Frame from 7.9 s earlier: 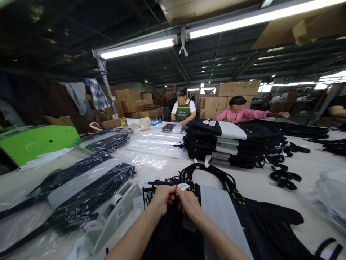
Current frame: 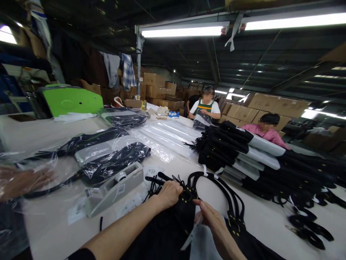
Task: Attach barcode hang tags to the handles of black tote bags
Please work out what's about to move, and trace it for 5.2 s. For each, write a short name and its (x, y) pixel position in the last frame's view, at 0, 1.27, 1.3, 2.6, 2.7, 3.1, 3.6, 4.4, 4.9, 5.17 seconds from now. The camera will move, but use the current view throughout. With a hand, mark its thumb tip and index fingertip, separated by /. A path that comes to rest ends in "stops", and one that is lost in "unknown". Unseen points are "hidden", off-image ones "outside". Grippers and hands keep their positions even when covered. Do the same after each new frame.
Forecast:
grey barcode hang tag: (190, 238) (191, 225) (190, 226) (186, 210) (185, 210) (185, 214) (184, 218) (184, 220) (183, 223) (183, 223)
left hand: (179, 192)/(180, 196) (184, 207)/(185, 210) (184, 205)/(185, 208) (180, 197)/(180, 200) (181, 197)/(180, 200) (183, 196)/(182, 199) (183, 198)/(184, 201) (181, 203)/(184, 205) (180, 203)/(181, 207) (180, 203)/(181, 208)
right hand: (200, 201)/(192, 203) (193, 206)/(189, 204) (193, 205)/(189, 205) (194, 193)/(192, 196) (195, 192)/(193, 195) (192, 195)/(191, 195) (190, 197)/(189, 199) (186, 198)/(187, 203) (183, 198)/(184, 206) (184, 197)/(182, 205)

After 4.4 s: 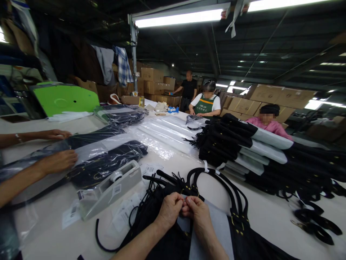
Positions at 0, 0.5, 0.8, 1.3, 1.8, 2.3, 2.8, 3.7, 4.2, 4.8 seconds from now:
grey barcode hang tag: (184, 220) (182, 223) (182, 222) (182, 223) (183, 220) (182, 208) hidden hidden hidden (175, 237)
small white hang tag: hidden hidden hidden hidden hidden hidden hidden outside outside (211, 217)
left hand: (181, 201)/(183, 205) (179, 202)/(180, 206) (179, 202)/(180, 207) (179, 202)/(180, 208) (178, 202)/(179, 207) (170, 187)/(173, 181) (179, 214)/(180, 196) (177, 212)/(179, 194) (185, 215)/(189, 202) (194, 220)/(196, 220)
right hand: (186, 197)/(186, 202) (182, 197)/(183, 206) (183, 195)/(182, 203) (183, 195)/(182, 204) (185, 199)/(185, 204) (179, 204)/(178, 211) outside outside outside (213, 212)/(215, 212)

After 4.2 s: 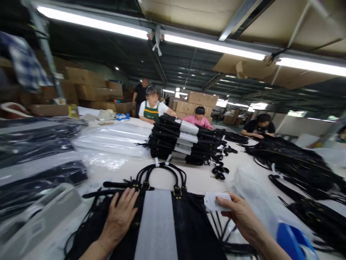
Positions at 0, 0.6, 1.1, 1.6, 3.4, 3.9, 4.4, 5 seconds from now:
small white hang tag: (217, 201) (152, 196) (161, 208) (147, 203) hidden hidden (167, 207) (141, 209)
left hand: (134, 208)/(138, 195) (139, 205)/(141, 205) (138, 208)/(138, 209) (130, 188)/(132, 189) unknown
right hand: (217, 197)/(217, 198) (152, 191)/(156, 191) (155, 203)/(160, 192) (141, 191)/(140, 201) unknown

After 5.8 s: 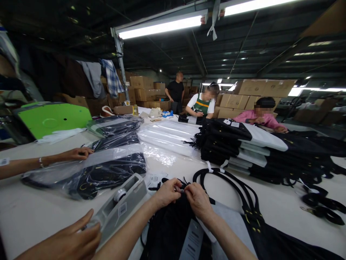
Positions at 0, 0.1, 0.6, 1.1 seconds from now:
left hand: (179, 195)/(182, 189) (183, 194)/(184, 189) (184, 192)/(183, 194) (188, 194)/(188, 190)

